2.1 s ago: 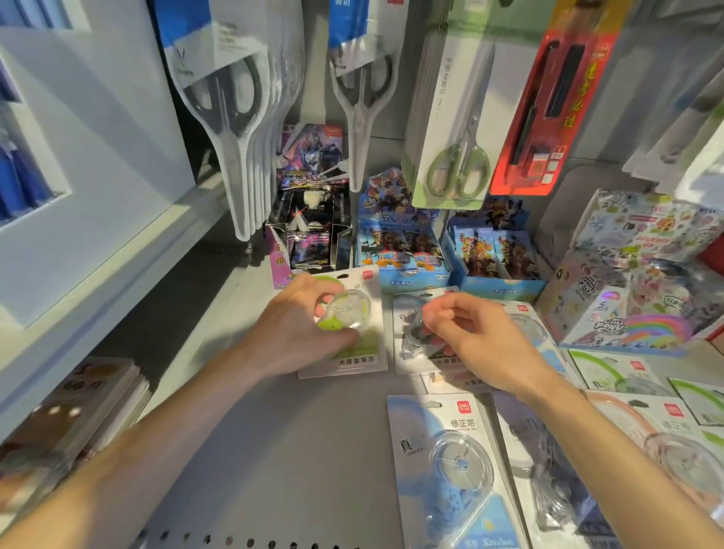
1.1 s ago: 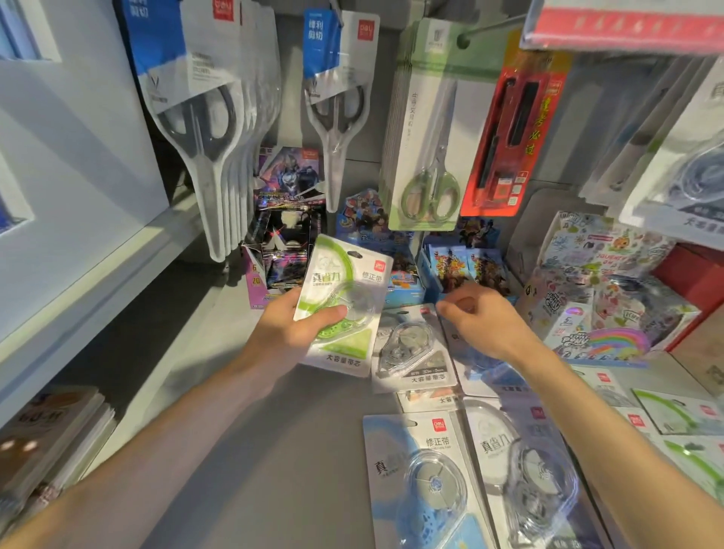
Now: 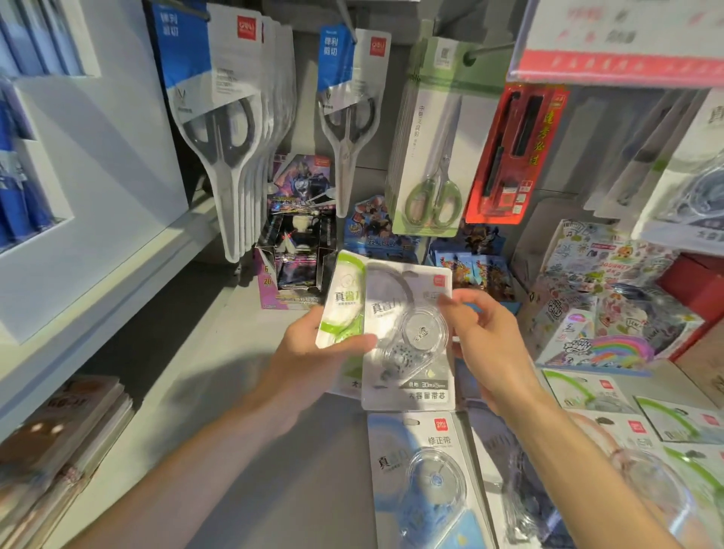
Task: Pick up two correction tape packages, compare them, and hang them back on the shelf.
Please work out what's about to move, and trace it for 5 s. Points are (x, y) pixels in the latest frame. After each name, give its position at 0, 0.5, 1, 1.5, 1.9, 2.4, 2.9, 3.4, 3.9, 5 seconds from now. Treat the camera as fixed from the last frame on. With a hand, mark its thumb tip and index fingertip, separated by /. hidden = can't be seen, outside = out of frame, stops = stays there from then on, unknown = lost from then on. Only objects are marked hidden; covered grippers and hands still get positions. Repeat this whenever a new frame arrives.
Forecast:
green correction tape package: (346, 317) (413, 315) outside outside outside outside outside outside outside outside
gray correction tape package: (408, 336) outside hidden hidden outside outside outside outside outside hidden
left hand: (374, 341)/(367, 317) (468, 358)/(438, 315) outside outside outside outside outside outside outside outside
right hand: (440, 294)/(437, 299) (523, 355)/(506, 329) outside outside outside outside outside outside outside outside

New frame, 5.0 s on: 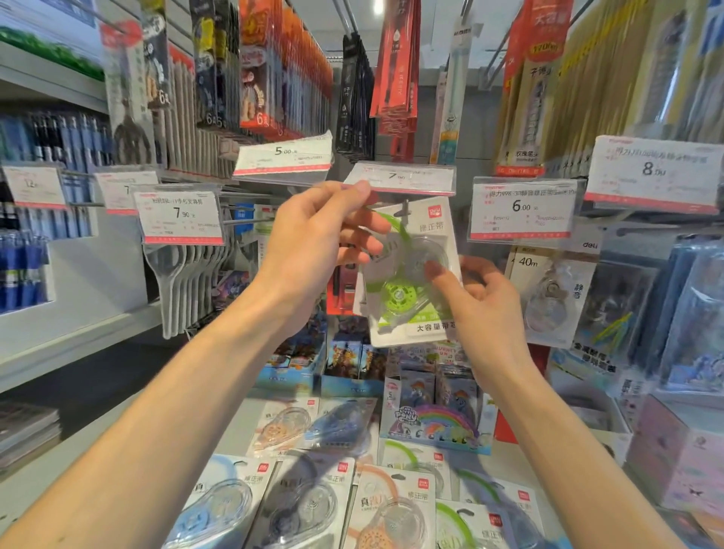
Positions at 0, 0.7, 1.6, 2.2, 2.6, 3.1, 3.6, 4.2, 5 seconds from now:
blue correction tape package: (215, 507) (215, 507) (215, 507) (215, 507) (215, 507) (215, 507) (143, 465) (108, 453) (87, 418)
left hand: (363, 185)/(369, 203) (378, 262)/(364, 241) (383, 259)/(373, 248) (306, 383)/(317, 385) (219, 417)/(227, 417) (232, 448)/(234, 450) (233, 462)/(232, 461) (215, 453)/(220, 453) (210, 471)/(212, 438)
right hand: (433, 258)/(453, 260) (428, 269)/(445, 258) (436, 282)/(444, 271) (478, 435)/(469, 442) (390, 451)/(382, 455) (278, 439)/(274, 447) (243, 464)/(260, 462) (181, 507)/(212, 465) (241, 425)/(241, 426)

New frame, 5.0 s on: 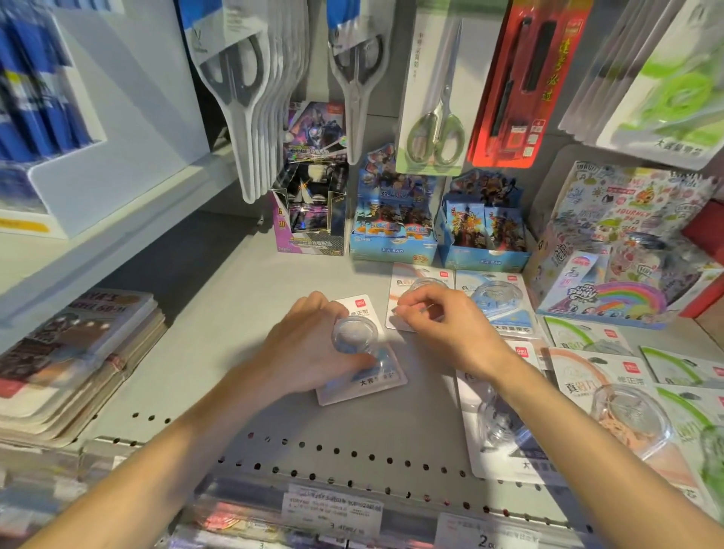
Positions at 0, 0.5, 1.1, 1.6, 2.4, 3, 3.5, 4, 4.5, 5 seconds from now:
blue correction tape package: (356, 351) (372, 307) (347, 263) (296, 255) (276, 246) (414, 230) outside outside outside outside
orange correction tape package: (419, 290) (419, 290) (418, 301) (368, 307) (381, 268) (494, 256) outside outside outside outside
left hand: (380, 362)/(354, 322) (382, 320)/(366, 267) (340, 251)/(332, 249) (288, 243)/(280, 243) (270, 232)/(255, 231) (442, 248)/(427, 213) outside outside outside outside
right hand: (402, 311)/(398, 311) (392, 287)/(397, 282) (426, 284)/(429, 284) (354, 294)/(379, 279) (379, 260)/(396, 239) (510, 237)/(525, 203) outside outside outside outside

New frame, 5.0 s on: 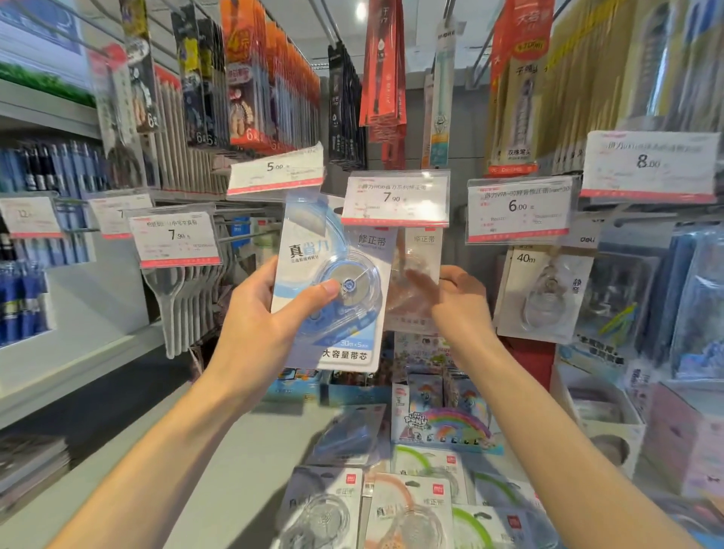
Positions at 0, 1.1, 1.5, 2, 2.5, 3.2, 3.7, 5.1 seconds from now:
blue correction tape package: (334, 283) (434, 305) (415, 279) (411, 279) (406, 276) (415, 258) stops
orange correction tape package: (415, 281) (372, 291) hidden hidden hidden hidden hidden hidden
blue correction tape package: (346, 435) (346, 435) (346, 435) (346, 435) (346, 435) (346, 435) (347, 430) (371, 433)
gray correction tape package: (320, 512) (320, 512) (320, 512) (320, 512) (320, 512) (320, 512) (320, 512) (303, 474)
left hand: (333, 284)/(332, 255) (373, 222)/(382, 235) (358, 190)/(377, 213) (364, 205)/(374, 228) (363, 232)/(369, 243) (338, 418)/(334, 411) (360, 429)/(322, 432) (300, 412)/(302, 413)
right hand: (408, 264)/(421, 270) (455, 308)/(464, 293) (430, 277)/(449, 258) (422, 264)/(442, 260) (419, 272)/(427, 278) (419, 416)/(413, 420) (399, 436)/(395, 441) (378, 413)/(372, 409)

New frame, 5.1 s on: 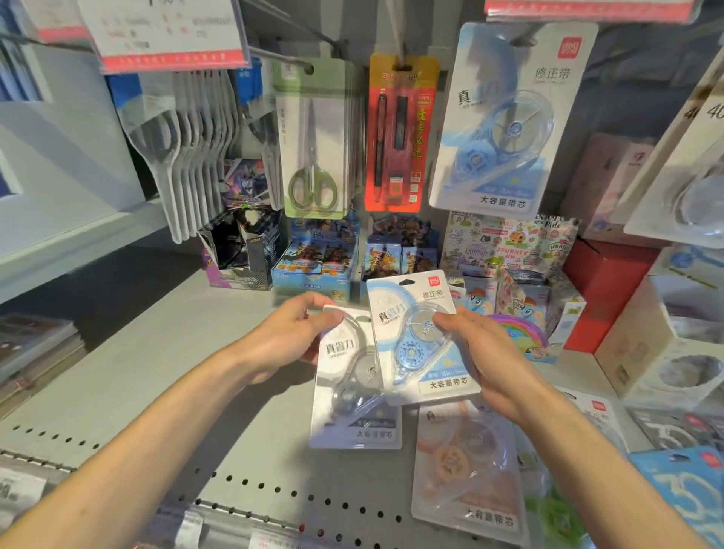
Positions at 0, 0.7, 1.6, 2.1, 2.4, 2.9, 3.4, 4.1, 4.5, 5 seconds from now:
blue correction tape package: (421, 337) (487, 328) (612, 231) (583, 126) (582, 116) (537, 139) (575, 138) (575, 138) hidden hidden
gray correction tape package: (353, 379) (431, 360) (557, 124) (595, 6) (528, 33) (554, 47) (527, 158) (604, 182) (598, 98) (536, 126)
7.90 price tag in clear holder: (590, 9) (590, 9) (590, 9) outside outside outside outside outside outside outside
left hand: (340, 311)/(341, 312) (441, 364)/(432, 322) (460, 183)/(429, 126) (459, 100)/(417, 27) (435, 113)/(406, 33) (470, 126)/(438, 62) (495, 182)/(467, 143) outside/(540, 14) outside outside
right hand: (431, 318)/(423, 313) (504, 316)/(496, 301) (635, 229)/(634, 209) (587, 132)/(610, 98) (593, 97)/(616, 71) (546, 109)/(539, 139) (612, 147)/(578, 159) (616, 188)/(609, 179) (602, 103)/(623, 86) (548, 108)/(555, 128)

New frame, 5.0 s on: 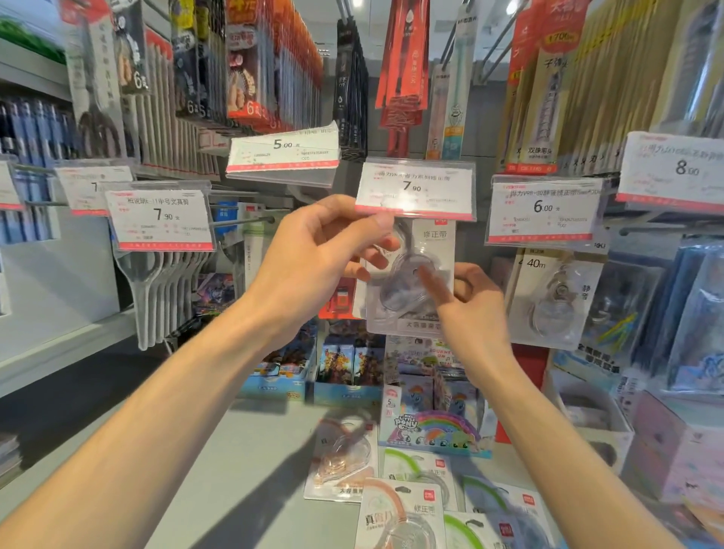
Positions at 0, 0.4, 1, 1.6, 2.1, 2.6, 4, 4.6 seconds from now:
gray correction tape package: (409, 275) (403, 277) (407, 267) (405, 257) stops
orange correction tape package: (342, 460) (342, 460) (342, 460) (342, 460) (345, 457) (323, 424) (335, 432) (325, 428)
orange correction tape package: (399, 518) (399, 518) (399, 518) (399, 518) (399, 518) (399, 518) outside (397, 468)
left hand: (391, 222)/(384, 223) (373, 261)/(362, 240) (386, 253)/(368, 241) (340, 329)/(342, 317) (362, 467)/(348, 434) (334, 424)/(324, 397) (338, 424)/(329, 407) (327, 418)/(318, 403)
right hand: (420, 262)/(433, 270) (420, 274)/(444, 249) (413, 262)/(432, 254) (458, 337)/(453, 334) (427, 434)/(419, 436) (383, 424)/(382, 418) (392, 488)/(395, 479) (410, 402)/(410, 408)

